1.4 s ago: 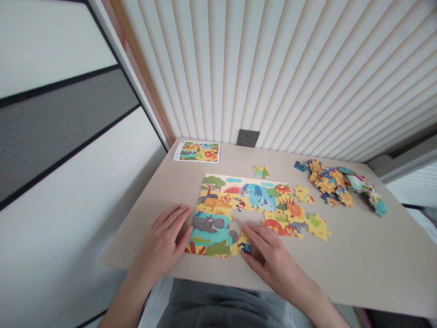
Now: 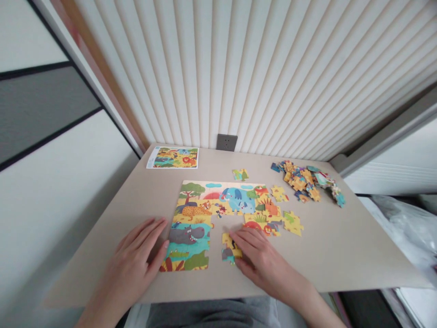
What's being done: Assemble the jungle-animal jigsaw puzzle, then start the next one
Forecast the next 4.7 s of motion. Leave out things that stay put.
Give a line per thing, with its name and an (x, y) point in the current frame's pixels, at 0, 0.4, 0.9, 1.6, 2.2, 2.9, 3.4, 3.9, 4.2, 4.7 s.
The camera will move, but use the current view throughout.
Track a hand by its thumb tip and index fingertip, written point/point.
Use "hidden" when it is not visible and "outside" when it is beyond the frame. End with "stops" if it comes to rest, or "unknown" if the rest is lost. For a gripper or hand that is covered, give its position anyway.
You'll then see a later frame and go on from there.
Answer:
yellow puzzle piece with blue bird and grey patch: (230, 248) (235, 256) stops
orange lion-body puzzle piece: (271, 209) (271, 209) (276, 211) (259, 243) (265, 251) (273, 249) stops
right hand: (241, 258)/(228, 236) (255, 253)/(246, 230) (275, 222)/(276, 202) (265, 261)/(263, 230) (265, 279)/(260, 256) (273, 270)/(280, 243) (278, 269)/(285, 241) (277, 267)/(280, 241) stops

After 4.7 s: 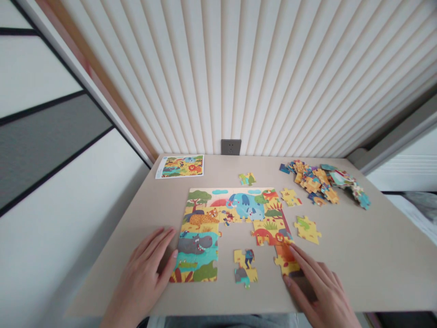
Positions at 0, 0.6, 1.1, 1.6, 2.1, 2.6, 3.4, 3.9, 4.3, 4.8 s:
right hand: (291, 279)/(291, 248) (291, 279)/(289, 249) (292, 280)/(289, 251) (292, 278)/(284, 253) (301, 276)/(284, 254) (304, 279)/(286, 257) (299, 274)/(289, 245) (297, 269)/(291, 237) (315, 235)/(308, 221) (288, 203)/(291, 193)

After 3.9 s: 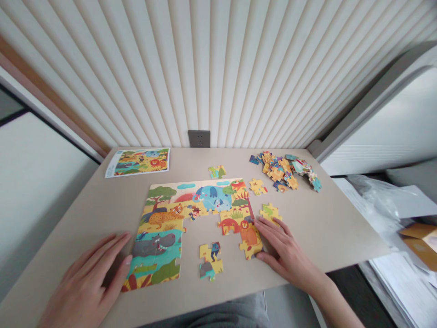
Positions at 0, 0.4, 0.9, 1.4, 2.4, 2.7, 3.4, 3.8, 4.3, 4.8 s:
yellow puzzle piece with small red mark: (257, 187) (257, 187) (257, 187) (241, 227) (235, 247) (235, 248) (240, 247) (286, 208) (259, 190) (258, 187)
right hand: (261, 252)/(255, 225) (277, 220)/(272, 207) (256, 193)/(260, 182) (247, 242)/(252, 217) (231, 267)/(242, 240) (231, 267)/(241, 239) (240, 265)/(247, 237) (282, 219)/(294, 203) (255, 193)/(259, 187) (263, 203)/(262, 196)

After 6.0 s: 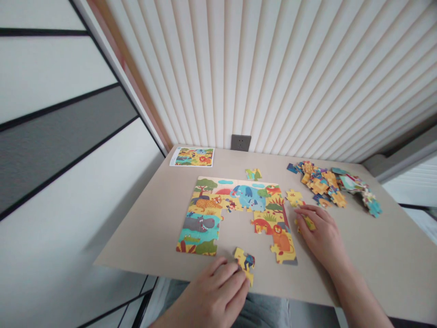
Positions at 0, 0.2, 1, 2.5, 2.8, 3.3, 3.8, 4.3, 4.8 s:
yellow puzzle piece with blue bird and grey patch: (244, 265) (235, 239) (232, 226) (232, 226) (232, 226) (232, 226) (235, 227) (235, 228) (221, 208)
puzzle piece with red lion body and red leaves: (273, 190) (273, 190) (273, 190) (273, 190) (273, 190) (274, 193) (280, 196) (266, 251) (266, 249)
left hand: (243, 294)/(249, 284) (237, 260)/(243, 252) (208, 233)/(216, 223) (187, 233)/(192, 211) (187, 233)/(192, 211) (190, 232)/(195, 212) (232, 239)/(241, 220) (231, 237)/(240, 220) (220, 215)/(229, 194)
right hand: (299, 217)/(295, 212) (299, 218)/(294, 212) (290, 205)/(296, 195) (274, 208)/(270, 200) (274, 208)/(272, 202) (271, 199)/(278, 191) (281, 205)/(284, 190) (266, 269)/(272, 248) (262, 262)/(266, 248)

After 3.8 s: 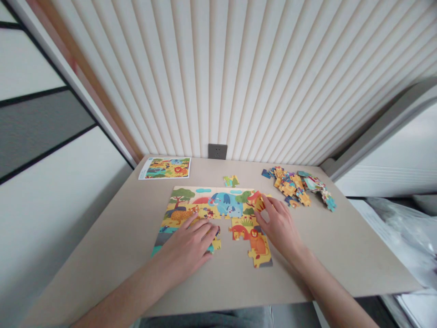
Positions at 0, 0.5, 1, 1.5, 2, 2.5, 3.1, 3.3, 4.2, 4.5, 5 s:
yellow puzzle piece with blue bird and grey patch: (214, 240) (215, 240) (199, 222) (167, 209) (167, 206) stops
puzzle piece with red lion body and red leaves: (257, 201) (247, 260) (247, 258) (247, 255) (246, 255) (254, 255) (255, 254) (256, 253) (243, 246) stops
left hand: (212, 253)/(220, 232) (211, 251)/(219, 232) (198, 229)/(207, 206) (170, 216)/(173, 196) (176, 224)/(183, 206) (244, 276)/(253, 254) (243, 265)/(250, 250) (243, 266)/(250, 250) (154, 276)/(158, 242) (161, 270)/(162, 242) (168, 260)/(168, 234)
right hand: (258, 211)/(260, 196) (247, 280)/(251, 256) (242, 272)/(245, 257) (246, 269)/(247, 256) (242, 267)/(242, 263) (270, 265)/(265, 252) (266, 265)/(264, 253) (267, 265)/(264, 253) (264, 267)/(264, 246) (264, 266)/(264, 244) (263, 257)/(264, 237)

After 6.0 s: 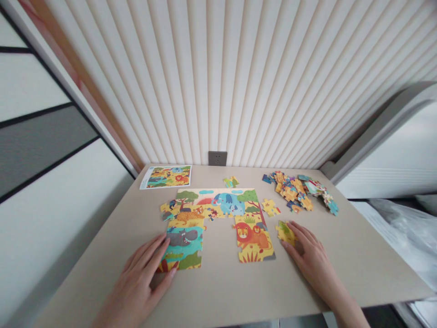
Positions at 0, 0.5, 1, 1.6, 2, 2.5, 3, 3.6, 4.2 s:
yellow puzzle piece with blue bird and grey patch: (170, 210) (170, 210) (170, 210) (170, 210) (169, 209) (170, 209) (180, 212) (182, 215) (184, 216)
yellow puzzle piece with green plant: (285, 232) (286, 232) (255, 232) (255, 236) (258, 237) (278, 226) (276, 227) (278, 231) (278, 234)
left hand: (171, 269)/(170, 239) (171, 267)/(171, 237) (172, 268)/(169, 237) (157, 253)/(155, 227) (170, 218)/(169, 197) (167, 218)/(168, 200) (173, 226)/(177, 206) (174, 227)/(180, 207) (176, 230)/(180, 207)
right hand: (285, 242)/(288, 224) (287, 242)/(291, 223) (262, 245)/(260, 226) (260, 251)/(256, 231) (262, 250)/(261, 229) (282, 236)/(286, 221) (286, 238)/(279, 222) (287, 241)/(278, 226) (268, 214)/(271, 200)

